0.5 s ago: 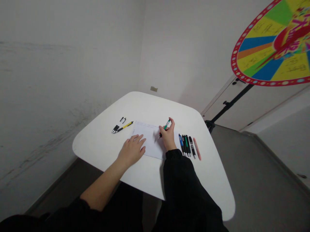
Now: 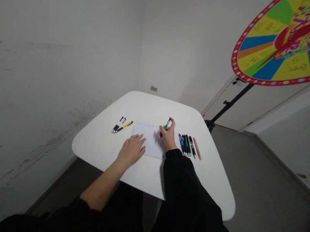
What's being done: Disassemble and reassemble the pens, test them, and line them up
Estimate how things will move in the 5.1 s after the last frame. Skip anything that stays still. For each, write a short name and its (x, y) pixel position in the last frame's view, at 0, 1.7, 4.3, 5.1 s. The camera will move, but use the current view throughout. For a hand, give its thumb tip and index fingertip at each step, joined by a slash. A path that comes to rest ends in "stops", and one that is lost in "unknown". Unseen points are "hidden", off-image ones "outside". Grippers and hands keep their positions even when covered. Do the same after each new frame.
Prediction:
green and black pen: (166, 126) (214, 149) (201, 150) (201, 150)
yellow pen barrel: (127, 126) (127, 126) (129, 124) (125, 136)
black pen grip: (120, 130) (120, 130) hidden (138, 139)
left hand: (143, 146)/(146, 139) (142, 146)/(145, 139) (123, 126)/(124, 127) (134, 135)/(131, 136)
right hand: (160, 126)/(170, 117) (205, 146)/(208, 139) (212, 141)/(201, 142) (199, 144)/(191, 144)

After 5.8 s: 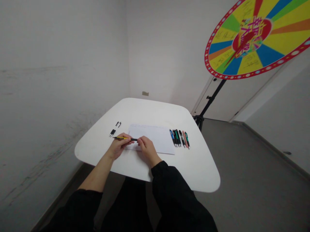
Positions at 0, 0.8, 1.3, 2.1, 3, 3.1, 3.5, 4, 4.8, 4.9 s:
yellow pen barrel: (123, 138) (122, 138) (122, 137) (123, 138) (122, 137) (122, 137) (121, 137) (115, 136) stops
black pen grip: (134, 139) (135, 139) (135, 139) (135, 139) (134, 139) (134, 138) (132, 136) (127, 133) stops
left hand: (131, 139)/(129, 139) (131, 138)/(129, 138) (132, 138)/(129, 138) (132, 138)/(129, 139) (131, 138)/(129, 138) (131, 138)/(128, 138) (128, 136)/(125, 136) (124, 132)/(120, 134) stops
right hand: (138, 139)/(137, 144) (139, 140)/(138, 142) (137, 141)/(137, 138) (139, 141)/(138, 141) (141, 141)/(139, 140) (141, 141)/(138, 140) (144, 138)/(141, 135) (137, 137)/(134, 137) stops

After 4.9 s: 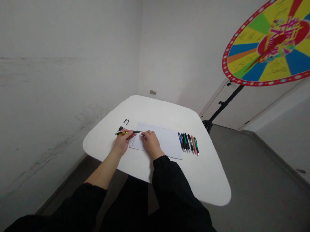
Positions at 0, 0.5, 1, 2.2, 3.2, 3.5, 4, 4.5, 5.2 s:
small pen spring: hidden hidden hidden (142, 133) (148, 135) (148, 137) (147, 138) (147, 137) hidden
right hand: (142, 137)/(140, 135) (142, 137)/(141, 134) (143, 134)/(141, 134) (145, 134)/(143, 135) (150, 136)/(149, 137) (150, 138)/(149, 140) (149, 139)/(148, 140) (148, 139)/(148, 140) (144, 135)/(143, 136)

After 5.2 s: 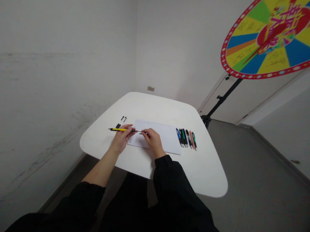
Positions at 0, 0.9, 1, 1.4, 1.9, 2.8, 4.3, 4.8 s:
yellow pen barrel: (120, 130) (118, 129) (118, 129) (119, 129) (119, 129) (120, 129) (134, 131) (133, 131)
thin ink refill: (139, 131) (150, 129) (153, 129) (155, 134) (151, 136) (151, 135) stops
black pen grip: (133, 131) (132, 130) (132, 130) (132, 130) (132, 129) (133, 130) (139, 139) (139, 139)
left hand: (131, 128)/(131, 125) (131, 127)/(130, 125) (130, 127)/(130, 125) (130, 127)/(129, 125) (130, 127)/(130, 125) (131, 127)/(131, 126) (141, 133)/(139, 138) (141, 133)/(139, 138)
right hand: (142, 132)/(140, 133) (158, 132)/(156, 133) (160, 132)/(158, 134) (159, 136)/(158, 137) (156, 141)/(156, 142) (153, 138)/(154, 139) (140, 143)/(140, 142) (140, 142)/(140, 143)

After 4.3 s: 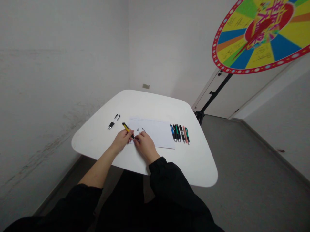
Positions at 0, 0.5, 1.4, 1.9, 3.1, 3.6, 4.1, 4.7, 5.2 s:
yellow pen barrel: (127, 129) (127, 129) (120, 127) (120, 127) (122, 129) (119, 127) (120, 128) (120, 128) (122, 129)
black pen grip: (133, 136) (133, 136) (129, 132) (129, 132) (132, 134) (153, 129) stops
left hand: (135, 130)/(133, 135) (135, 130)/(133, 135) (126, 125)/(129, 131) (126, 126)/(129, 131) (127, 127)/(132, 132) (121, 122)/(125, 130) (123, 123)/(126, 132) (123, 122)/(126, 132) (126, 125)/(128, 133)
right hand: (135, 140)/(135, 140) (135, 140)/(135, 140) (151, 131)/(150, 132) (149, 132)/(150, 133) (135, 137)/(135, 137) (155, 132)/(155, 133) (155, 133)/(155, 134) (154, 134)/(155, 133) (145, 135)/(143, 137)

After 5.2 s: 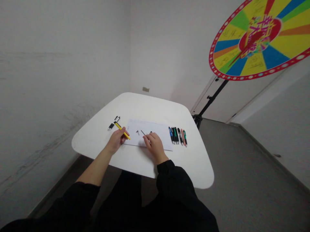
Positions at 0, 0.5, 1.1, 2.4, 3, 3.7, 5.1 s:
yellow pen barrel: (122, 130) (125, 134) (156, 132) (158, 136) (158, 136) (156, 131) (139, 132)
left hand: (125, 127)/(127, 135) (130, 132)/(132, 137) (127, 128)/(131, 131) (127, 128)/(130, 131) (126, 127)/(130, 131) (127, 127)/(130, 130) (132, 133)/(130, 131)
right hand: (144, 137)/(142, 139) (131, 142)/(133, 144) (157, 139)/(157, 143) (158, 141)/(161, 144) (158, 142)/(160, 144) (159, 138)/(160, 141) (152, 142)/(151, 138)

